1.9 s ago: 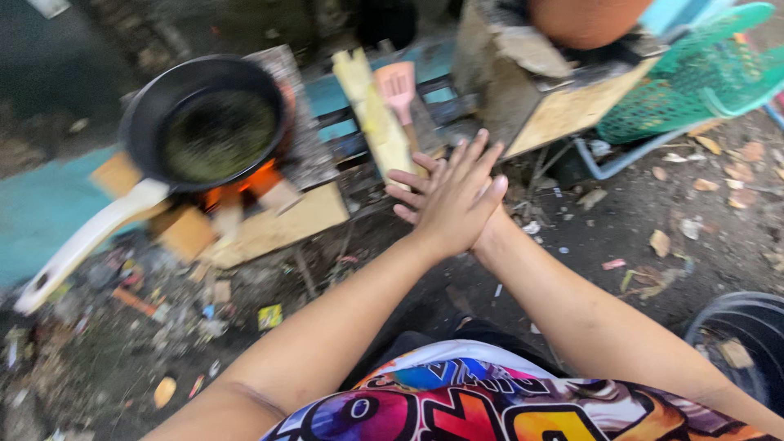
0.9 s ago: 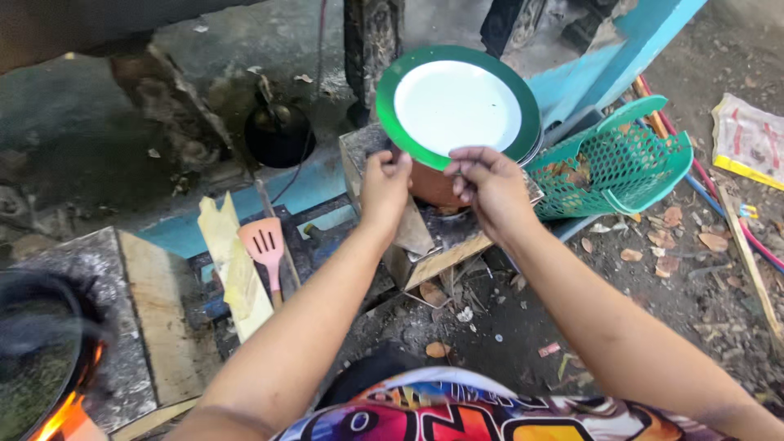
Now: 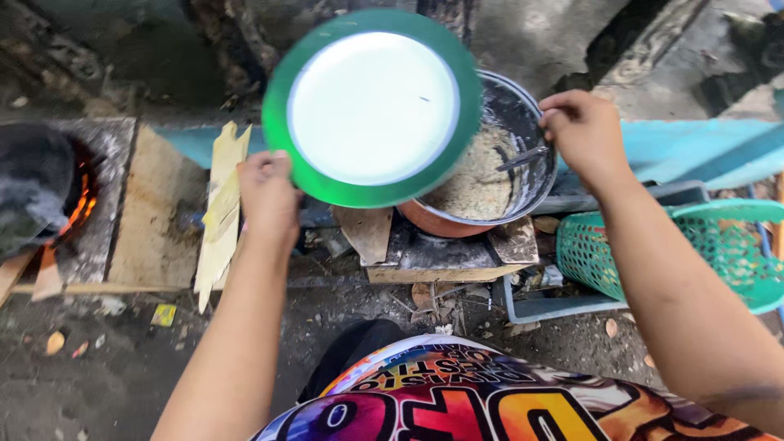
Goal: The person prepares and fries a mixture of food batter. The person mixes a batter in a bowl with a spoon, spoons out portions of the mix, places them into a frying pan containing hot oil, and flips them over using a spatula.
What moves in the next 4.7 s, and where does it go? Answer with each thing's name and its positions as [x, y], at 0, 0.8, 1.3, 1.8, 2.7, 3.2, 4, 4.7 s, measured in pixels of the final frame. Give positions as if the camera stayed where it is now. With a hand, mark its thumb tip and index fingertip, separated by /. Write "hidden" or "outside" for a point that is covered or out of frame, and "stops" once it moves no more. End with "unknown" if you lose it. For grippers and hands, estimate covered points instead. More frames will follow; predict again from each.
white plate with green rim: [372, 108] [312, 120] [303, 115] [291, 123] [313, 142] [266, 170] [235, 239] [278, 176]
metal spoon: [522, 159] [486, 181] [482, 184] [492, 149] [520, 112] [508, 131] [489, 142] [519, 169]
left hand: [283, 151]/[283, 153] [287, 192]/[286, 196] [276, 185]/[276, 190] [264, 190]/[263, 197] [263, 190]/[260, 193] [230, 227]/[228, 229] [216, 296]/[220, 300] [214, 224]/[211, 218]
right hand: [549, 117]/[541, 110] [500, 168]/[498, 165] [489, 174]/[490, 181] [523, 143]/[522, 154] [552, 119]/[556, 133] [542, 138]/[549, 149] [517, 151]/[525, 161] [549, 163]/[559, 163]

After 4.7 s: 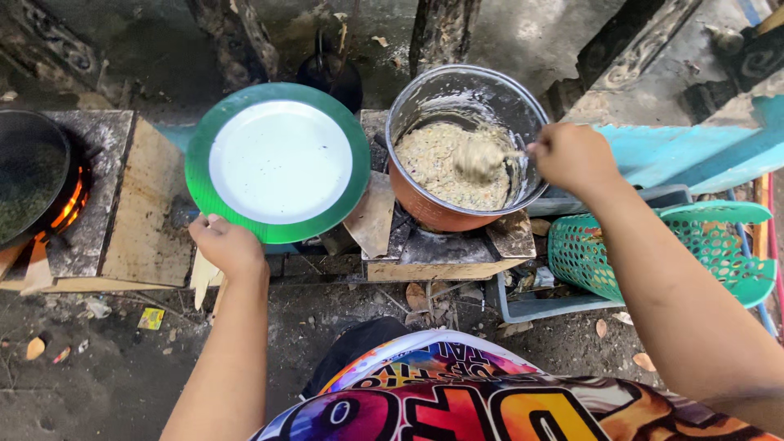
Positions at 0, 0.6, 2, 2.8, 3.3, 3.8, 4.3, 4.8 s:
white plate with green rim: [278, 162] [297, 99] hidden hidden hidden hidden hidden hidden
orange pot with gray interior: [467, 147] [467, 147] [467, 147] [442, 144] [246, 236] outside outside outside
metal spoon: [505, 156] [513, 168] [493, 163] [476, 175] [325, 235] [117, 249] outside outside
left hand: [211, 215]/[207, 210] [201, 155]/[211, 150] outside [396, 201]/[379, 171] [240, 299]/[173, 242] [13, 372]/outside outside outside
right hand: [531, 149]/[540, 149] [517, 166]/[518, 163] [502, 177]/[504, 169] [499, 179]/[494, 179] [337, 228]/[343, 224] [147, 235]/[171, 243] outside/[3, 210] [20, 122]/[40, 122]

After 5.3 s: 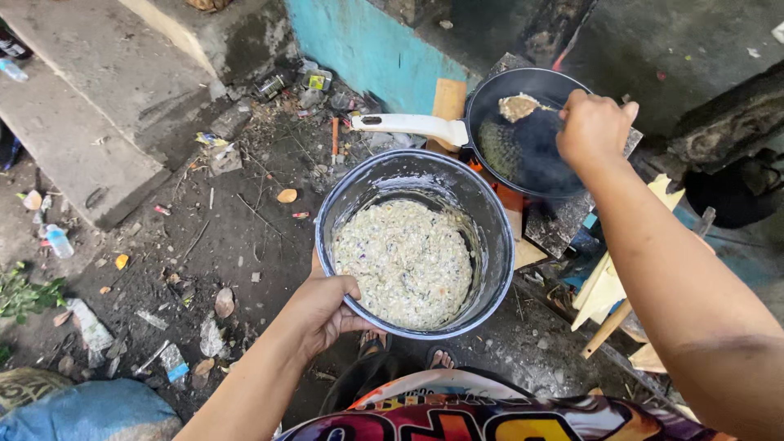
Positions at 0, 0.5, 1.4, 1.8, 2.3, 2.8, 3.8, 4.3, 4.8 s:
metal spoon: [539, 107] [542, 109] [526, 126] [532, 113] [525, 133] [539, 129] [528, 128] [525, 116] [529, 132]
right hand: [567, 126]/[569, 118] [572, 125]/[574, 124] [554, 134]/[556, 134] [564, 124]/[565, 126] [549, 136]/[556, 136] [566, 132]/[572, 129] [554, 140]/[554, 136] [556, 132]/[555, 129] [554, 142]/[553, 139]

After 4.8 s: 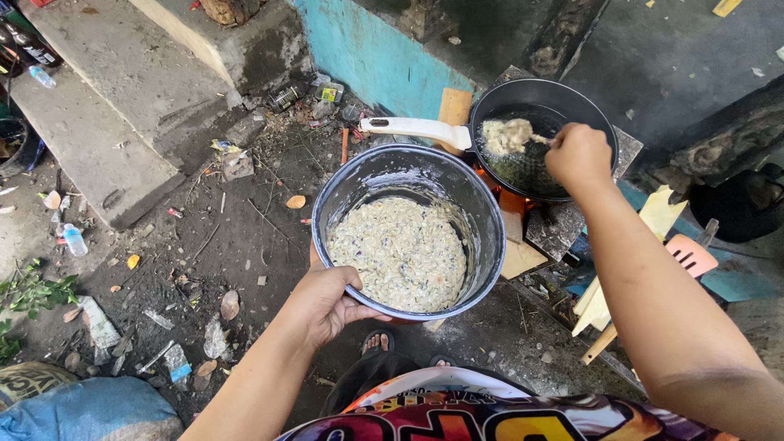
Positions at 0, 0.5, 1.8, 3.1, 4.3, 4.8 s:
orange pot with gray interior: [408, 232] [408, 231] [405, 233] [403, 232] [418, 247] [418, 237]
metal spoon: [533, 137] [533, 140] [520, 152] [540, 125] [399, 261] [416, 231]
left hand: [361, 279]/[338, 239] [361, 280]/[337, 237] [355, 277]/[338, 238] [346, 274]/[335, 231] [352, 280]/[341, 204] [354, 271]/[344, 205]
right hand: [557, 147]/[556, 145] [559, 145]/[559, 142] [549, 163]/[548, 161] [575, 156]/[569, 156] [418, 257]/[407, 257] [456, 243]/[441, 240]

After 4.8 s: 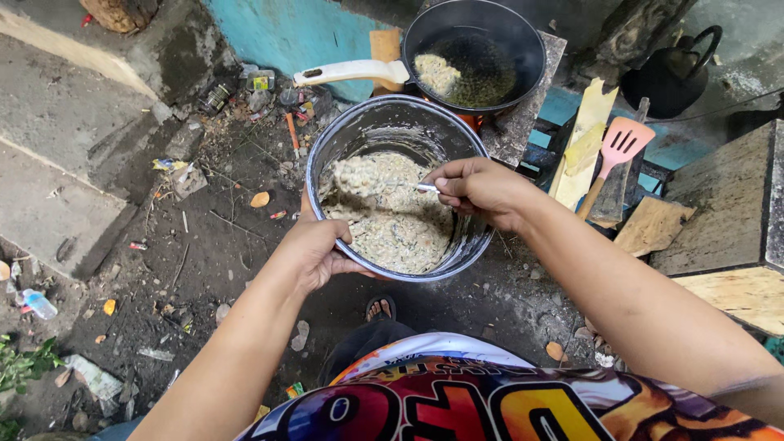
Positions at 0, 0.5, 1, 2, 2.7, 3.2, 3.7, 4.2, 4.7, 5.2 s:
metal spoon: [397, 184] [412, 142] [490, 72] [530, 83] [521, 81] [525, 80] [515, 104] [517, 91] [518, 91] [517, 99]
right hand: [438, 184]/[423, 186] [464, 147]/[448, 148] [540, 93]/[524, 90] [565, 108]/[556, 98] [556, 103]/[550, 96] [559, 104]/[551, 94] [549, 108]/[540, 101] [548, 96]/[539, 91] stops

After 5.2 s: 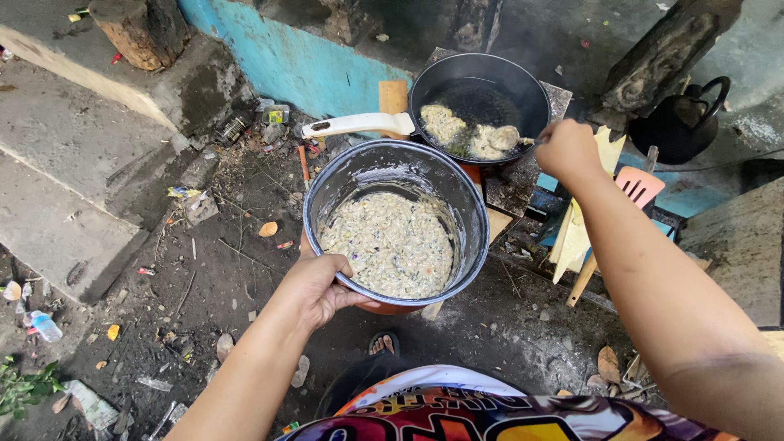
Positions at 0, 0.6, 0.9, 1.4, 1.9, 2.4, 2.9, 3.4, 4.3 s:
metal spoon: [521, 141] [523, 133] [523, 125] [514, 138] [523, 131] [527, 133] [522, 120] [508, 112] [489, 109]
right hand: [548, 143]/[542, 140] [549, 135]/[543, 131] [550, 135]/[541, 128] [543, 144]/[535, 136] [551, 142]/[542, 134] [559, 138]/[551, 134] [557, 129]/[545, 125] [540, 112]/[533, 109] [520, 113]/[513, 109]

